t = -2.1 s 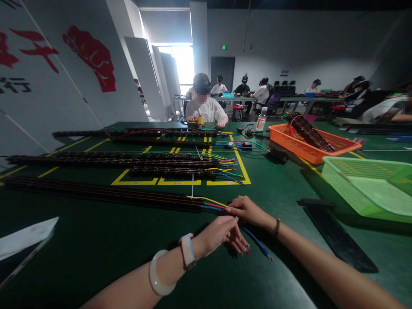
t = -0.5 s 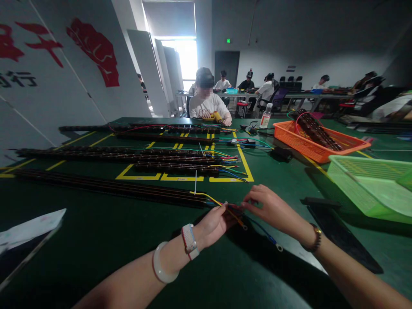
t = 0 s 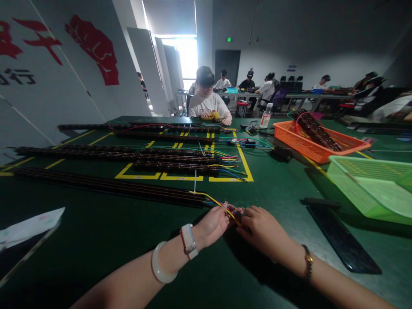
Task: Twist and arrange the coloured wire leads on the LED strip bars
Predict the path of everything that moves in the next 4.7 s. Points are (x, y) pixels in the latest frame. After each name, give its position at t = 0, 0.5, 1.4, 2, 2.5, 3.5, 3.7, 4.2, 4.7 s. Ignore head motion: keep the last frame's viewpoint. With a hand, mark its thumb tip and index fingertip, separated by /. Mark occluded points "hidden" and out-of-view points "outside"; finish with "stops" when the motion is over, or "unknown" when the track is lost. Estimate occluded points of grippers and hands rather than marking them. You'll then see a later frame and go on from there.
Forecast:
yellow wire lead: (219, 203) (222, 192) (217, 193) stops
red wire lead: (230, 209) (227, 208) (223, 206) (224, 203) stops
blue wire lead: (238, 212) (245, 228) (241, 222) (232, 210) (235, 229) (236, 230) (235, 227) (238, 214) (234, 213)
left hand: (229, 202)/(234, 207) (227, 199)/(233, 207) (221, 197)/(228, 205) (221, 196)/(230, 204) (221, 200)/(226, 210) (222, 201)/(226, 210) (222, 201)/(226, 210) (224, 198)/(235, 205) (240, 214)/(240, 237)
right hand: (239, 230)/(242, 229) (246, 195)/(251, 198) (238, 197)/(245, 204) (233, 209)/(240, 211) (234, 203)/(239, 207) (237, 212)/(248, 232) (234, 229)/(242, 245) (242, 218)/(246, 228) (241, 224)/(247, 234)

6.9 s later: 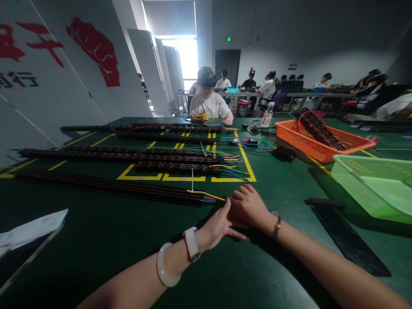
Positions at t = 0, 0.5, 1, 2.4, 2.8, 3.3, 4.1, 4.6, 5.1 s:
red wire lead: (212, 200) (211, 201) (231, 205) (228, 208) (228, 204) (223, 199) (224, 198) stops
blue wire lead: (209, 203) (208, 202) (210, 203) (245, 224) (238, 211) (245, 224) (236, 230) (240, 217) (240, 211)
left hand: (230, 199)/(243, 209) (227, 200)/(227, 205) (227, 200)/(232, 204) (227, 200)/(233, 208) (227, 201)/(232, 206) (228, 200)/(236, 206) (227, 200)/(230, 212) (226, 199)/(233, 209) (234, 203)/(240, 219)
right hand: (229, 205)/(232, 206) (231, 213)/(227, 209) (236, 214)/(239, 212) (239, 197)/(242, 196) (231, 213)/(243, 214) (238, 204)/(244, 207) (236, 201)/(246, 208) (239, 227)/(249, 231) (247, 213)/(253, 220)

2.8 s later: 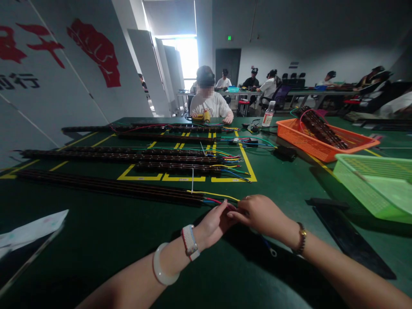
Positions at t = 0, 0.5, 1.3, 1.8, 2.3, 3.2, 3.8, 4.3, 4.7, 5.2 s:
red wire lead: (228, 205) (223, 200) (224, 198) (226, 199) (226, 199) (226, 199) (221, 199) (216, 199) (211, 199) (210, 200)
blue wire lead: (238, 212) (245, 225) (236, 231) (240, 218) (240, 212) (244, 218) (245, 220) (215, 202) (208, 201) (207, 202)
left hand: (227, 201)/(232, 207) (228, 200)/(236, 206) (227, 201)/(230, 212) (225, 199)/(233, 209) (233, 204)/(240, 220) (236, 205)/(239, 223) (236, 206)/(238, 224) (233, 204)/(243, 222) (228, 201)/(235, 206) (228, 202)/(229, 204)
right hand: (231, 213)/(243, 215) (238, 205)/(244, 208) (236, 202)/(247, 208) (240, 228)/(249, 232) (247, 213)/(253, 220) (244, 190)/(246, 197) (228, 201)/(230, 209) (231, 205)/(230, 207) (231, 207)/(231, 205) (230, 213)/(227, 207)

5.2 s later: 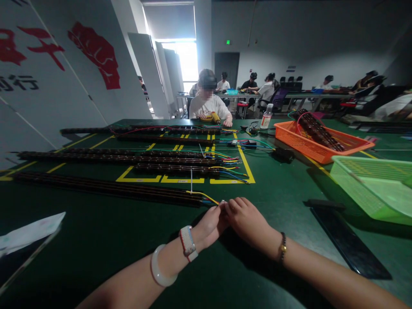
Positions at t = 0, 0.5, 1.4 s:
red wire lead: (209, 202) (229, 206) (228, 208)
blue wire lead: (206, 203) (208, 204) (255, 249)
right hand: (228, 214)/(226, 208) (234, 221)/(239, 217) (235, 219)/(236, 219)

